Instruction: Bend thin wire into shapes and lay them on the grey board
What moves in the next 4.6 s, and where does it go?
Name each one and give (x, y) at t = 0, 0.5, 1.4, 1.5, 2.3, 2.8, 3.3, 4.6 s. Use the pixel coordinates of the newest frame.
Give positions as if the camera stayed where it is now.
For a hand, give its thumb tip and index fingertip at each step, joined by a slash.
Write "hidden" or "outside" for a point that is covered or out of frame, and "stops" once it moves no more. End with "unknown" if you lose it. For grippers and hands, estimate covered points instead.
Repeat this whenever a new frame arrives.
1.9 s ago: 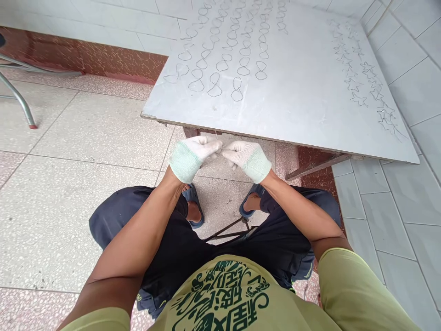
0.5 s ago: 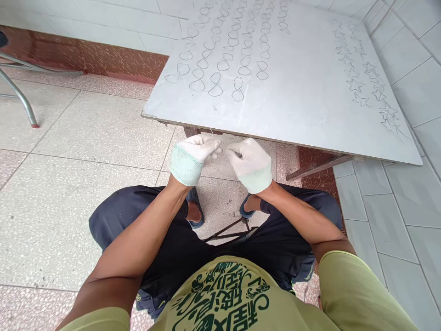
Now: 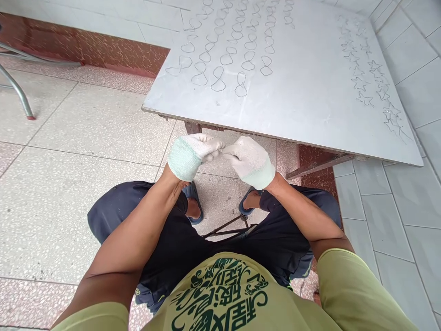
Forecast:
thin metal wire: (222, 150) (227, 152) (230, 147) (231, 148) (232, 156) (233, 158) (233, 156) (225, 140)
left hand: (228, 145)/(217, 151) (235, 146)/(222, 156) (222, 164)/(218, 166) (222, 164)/(218, 166) (233, 163)/(229, 161) (235, 165)/(229, 165) unknown
right hand: (221, 153)/(223, 168) (229, 154)/(245, 163) (233, 122)/(239, 145) (234, 121)/(239, 143) (229, 146)/(235, 155) (228, 149)/(235, 158) (228, 148)/(235, 157) (226, 144)/(232, 151)

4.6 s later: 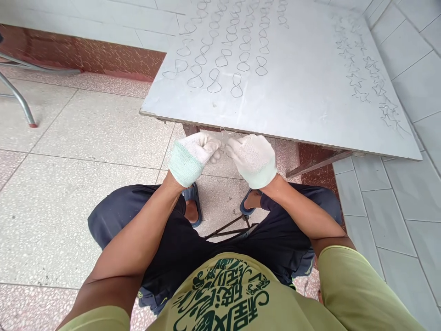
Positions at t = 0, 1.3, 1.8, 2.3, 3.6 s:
right hand: (223, 145)/(230, 152) (228, 142)/(229, 150) (229, 145)/(225, 142) (221, 145)/(219, 144) (232, 145)/(220, 146)

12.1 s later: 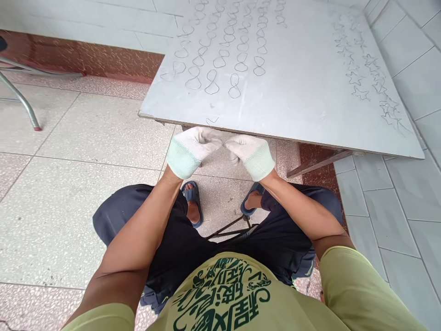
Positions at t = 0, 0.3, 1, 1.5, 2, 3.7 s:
thin metal wire: (216, 129) (216, 134) (216, 140) (218, 138) (216, 137) (221, 142)
left hand: (222, 145)/(219, 139) (220, 136)/(216, 133) (220, 140)/(210, 142) (220, 136)/(212, 138) (219, 133)/(213, 141) (225, 144)/(217, 146)
right hand: (223, 142)/(225, 150) (218, 143)/(220, 154) (219, 146)/(220, 156) (220, 144)/(218, 149) (219, 144)/(215, 144) (224, 148)/(226, 157)

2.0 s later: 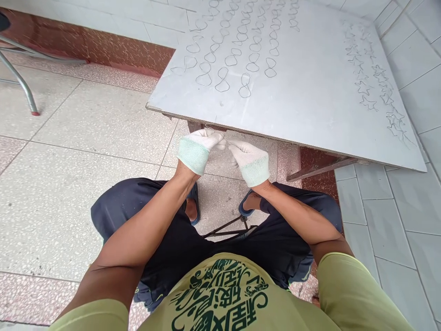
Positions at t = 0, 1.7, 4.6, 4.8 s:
thin metal wire: (223, 136) (228, 141) (228, 142) (230, 145)
left hand: (227, 132)/(219, 140) (232, 143)/(223, 145) (230, 142)/(223, 146) unknown
right hand: (225, 142)/(221, 143) (230, 147)/(232, 157) (230, 141)/(238, 157) (226, 143)/(238, 160)

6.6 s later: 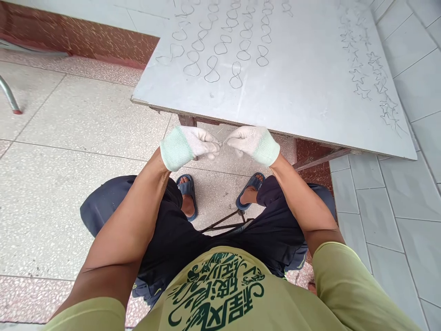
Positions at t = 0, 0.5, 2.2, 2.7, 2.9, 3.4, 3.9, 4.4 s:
thin metal wire: (223, 141) (225, 132) (221, 141) (226, 136) (227, 132) (221, 123) stops
right hand: (223, 141)/(229, 151) (229, 127)/(222, 135) (221, 139)/(227, 152) (221, 135)/(223, 149) unknown

